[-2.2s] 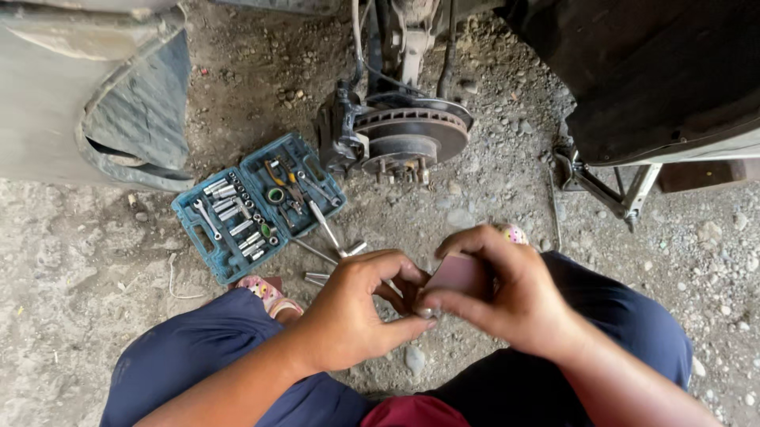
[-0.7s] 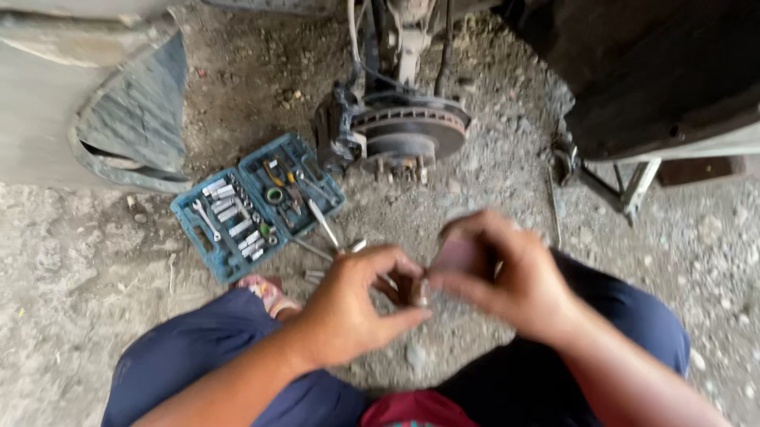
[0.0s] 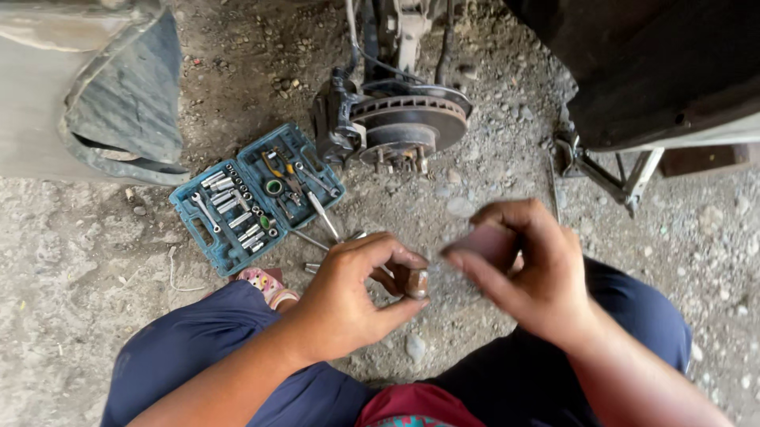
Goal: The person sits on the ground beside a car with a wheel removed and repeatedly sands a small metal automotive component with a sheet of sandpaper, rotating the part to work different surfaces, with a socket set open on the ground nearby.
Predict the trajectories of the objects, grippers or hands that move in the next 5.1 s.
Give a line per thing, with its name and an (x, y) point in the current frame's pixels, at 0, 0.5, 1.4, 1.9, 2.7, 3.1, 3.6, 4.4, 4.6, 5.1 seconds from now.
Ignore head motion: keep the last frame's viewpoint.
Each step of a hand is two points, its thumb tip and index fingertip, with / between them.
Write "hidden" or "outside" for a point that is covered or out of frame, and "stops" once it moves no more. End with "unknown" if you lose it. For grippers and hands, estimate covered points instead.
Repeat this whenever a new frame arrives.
small rusty metal brake clip: (417, 282) (417, 280) (416, 291) (414, 290) (410, 279) (415, 298) (408, 291) (415, 294) (411, 291) (409, 294)
folded reddish sandpaper: (484, 247) (465, 260) (449, 269) (449, 267) (455, 262) (444, 281) (454, 278) (454, 272) (458, 268) (449, 285)
left hand: (421, 301)/(418, 274) (419, 292)/(420, 264) (420, 302)/(410, 281) (419, 302)/(410, 280) (414, 293)/(411, 267) (420, 311)/(412, 289) (416, 313)/(413, 290) (419, 315)/(410, 295) (416, 314)/(410, 292) (413, 309)/(406, 285)
right hand: (449, 259)/(479, 221) (440, 280)/(461, 237) (424, 290)/(434, 244) (428, 291)/(438, 247) (436, 283)/(437, 271) (430, 299)/(444, 287) (430, 298)/(445, 291) (434, 287)/(455, 279) (436, 288)/(457, 282) (426, 301)/(454, 291)

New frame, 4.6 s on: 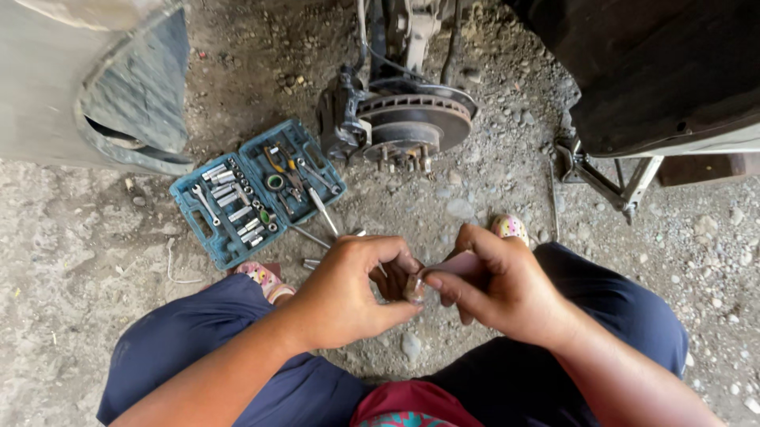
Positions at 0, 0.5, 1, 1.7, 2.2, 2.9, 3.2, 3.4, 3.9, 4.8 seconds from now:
small rusty metal brake clip: (413, 287) (410, 290) (412, 285) (411, 277) (406, 269) (410, 275) (411, 281) stops
folded reddish sandpaper: (460, 267) (451, 283) (455, 275) (467, 265) (463, 265) (453, 272) (455, 274) (451, 278) (456, 269) (459, 275)
left hand: (417, 310)/(412, 289) (414, 305)/(408, 281) (413, 303)/(408, 281) (408, 292)/(406, 267) (407, 281)/(403, 260) (410, 289)/(408, 270) (412, 298)/(408, 277) (418, 301)/(411, 279) stops
right hand: (437, 286)/(458, 280) (427, 298)/(455, 289) (435, 290)/(461, 280) (440, 278)/(466, 272) (436, 275)/(457, 269) (435, 287)/(455, 274) (434, 288)/(456, 276) (430, 290)/(452, 280) (436, 288)/(456, 278) (438, 290)/(460, 281)

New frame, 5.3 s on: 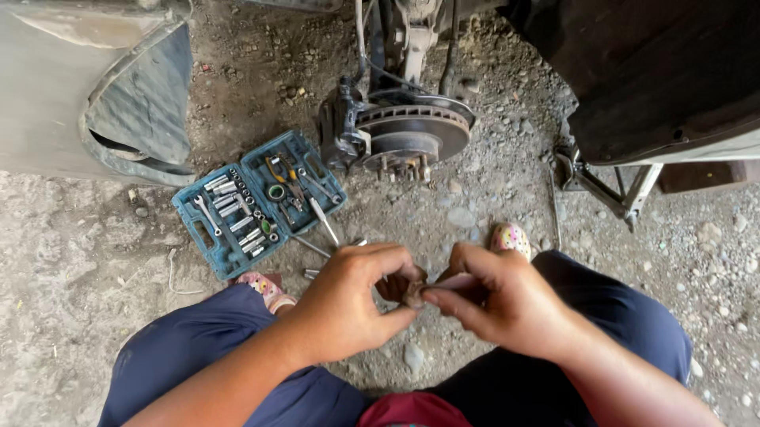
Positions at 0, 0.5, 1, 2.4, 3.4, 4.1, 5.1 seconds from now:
small rusty metal brake clip: (413, 294) (415, 296) (416, 300) (413, 293) (406, 279) (414, 280) (417, 303)
folded reddish sandpaper: (458, 286) (458, 288) (453, 291) (456, 286) (471, 253) (482, 271) (459, 292)
left hand: (417, 308)/(411, 288) (416, 309)/(410, 289) (421, 309)/(411, 289) (415, 307)/(409, 288) (413, 288)/(408, 274) (415, 293)/(410, 271) (421, 316)/(415, 292)
right hand: (436, 305)/(460, 296) (433, 305)/(463, 296) (432, 307)/(461, 297) (433, 305)/(457, 296) (451, 265)/(472, 263) (453, 280)/(472, 276) (436, 308)/(464, 299)

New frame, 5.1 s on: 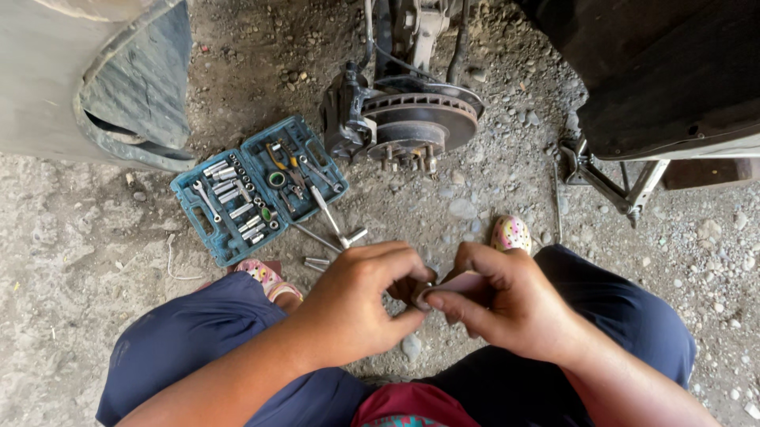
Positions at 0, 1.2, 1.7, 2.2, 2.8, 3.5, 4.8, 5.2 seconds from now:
small rusty metal brake clip: (422, 297) (426, 296) (420, 292) (419, 290) (423, 293) (417, 283) (430, 284) (427, 269)
folded reddish sandpaper: (463, 286) (463, 280) (463, 276) (463, 272) (459, 275) (453, 272) (495, 243) (467, 298)
left hand: (425, 309)/(420, 285) (426, 309)/(420, 287) (425, 306)/(421, 283) (426, 304)/(419, 283) (428, 305)/(420, 282) (416, 297)/(415, 275) (433, 313)/(441, 273) (432, 292)/(434, 251)
right hand: (440, 302)/(468, 293) (445, 299)/(471, 292) (441, 297)/(471, 290) (437, 295)/(474, 294) (438, 296)/(482, 291) (444, 291)/(480, 285) (473, 253)/(491, 251) (478, 299)/(462, 265)

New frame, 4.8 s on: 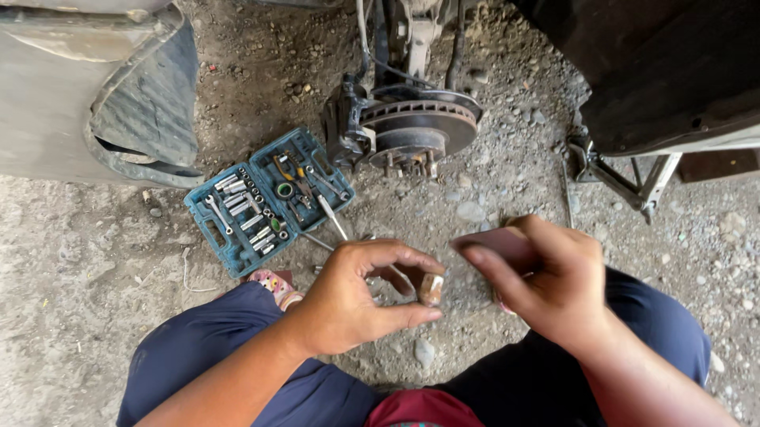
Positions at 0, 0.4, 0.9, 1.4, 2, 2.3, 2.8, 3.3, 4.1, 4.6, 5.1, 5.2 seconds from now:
small rusty metal brake clip: (431, 289) (427, 275) (414, 267) (422, 273) (421, 271) (420, 273) (422, 273) (407, 274) (409, 268) stops
folded reddish sandpaper: (496, 247) (467, 303) (445, 302) (472, 291) (460, 290) (457, 293) (450, 292) (430, 303) (472, 275) (460, 292) (467, 304) (438, 332)
left hand: (434, 319)/(441, 279) (433, 298)/(432, 257) (414, 284)/(409, 256) (424, 291)/(415, 262) (425, 286)/(415, 262) (426, 292)/(415, 265) (425, 296)/(419, 269) (407, 287)/(406, 267) (410, 284)/(404, 263) (409, 277)/(402, 257) (416, 285)/(401, 265) (410, 285)/(400, 266)
right hand: (475, 258)/(493, 255) (479, 304)/(460, 270) (463, 308)/(435, 276) (465, 286)/(449, 252) (460, 298)/(437, 275) (452, 304)/(434, 281) (461, 295)/(439, 267) (445, 314)/(419, 287) (458, 271)/(441, 250) (468, 283)/(436, 251) (451, 296)/(443, 264) (442, 313)/(421, 290)

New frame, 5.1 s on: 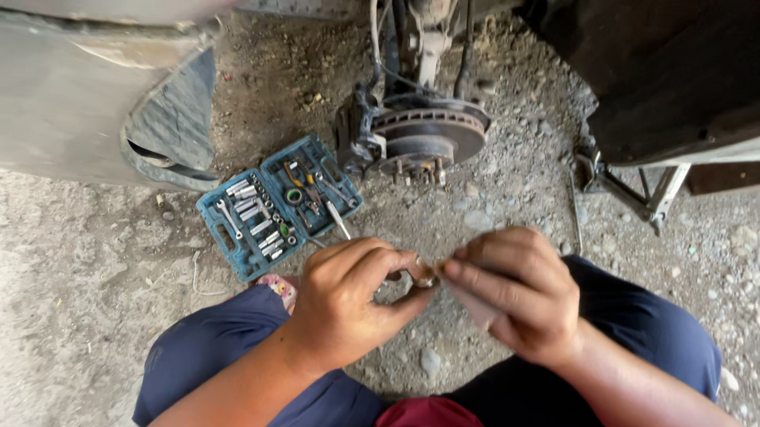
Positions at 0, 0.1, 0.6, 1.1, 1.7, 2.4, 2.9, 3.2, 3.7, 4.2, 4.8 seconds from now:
small rusty metal brake clip: (424, 273) (422, 270) (415, 270) (416, 266) (412, 263) (413, 260) (414, 259) (413, 262) (413, 262) stops
folded reddish sandpaper: (475, 305) (446, 333) (468, 274) (456, 284) (448, 275) (439, 318) (455, 299) (459, 293) (465, 262) (453, 253) (459, 260)
left hand: (425, 286)/(410, 265) (418, 287)/(409, 267) (420, 281)/(400, 266) (422, 284)/(401, 266) (416, 279)/(402, 264) (414, 273)/(400, 255) (416, 276)/(398, 257) (417, 276)/(399, 259) (420, 274)/(400, 254) (419, 274)/(402, 257) (428, 276)/(416, 244)
right hand: (458, 298)/(451, 265) (450, 315)/(430, 291) (470, 271)/(449, 245) (460, 280)/(434, 252) (449, 278)/(433, 250) (448, 301)/(426, 270) (433, 281)/(438, 255) (438, 278)/(445, 248) (451, 257)/(447, 232) (442, 256)/(438, 230) (457, 276)/(435, 254)

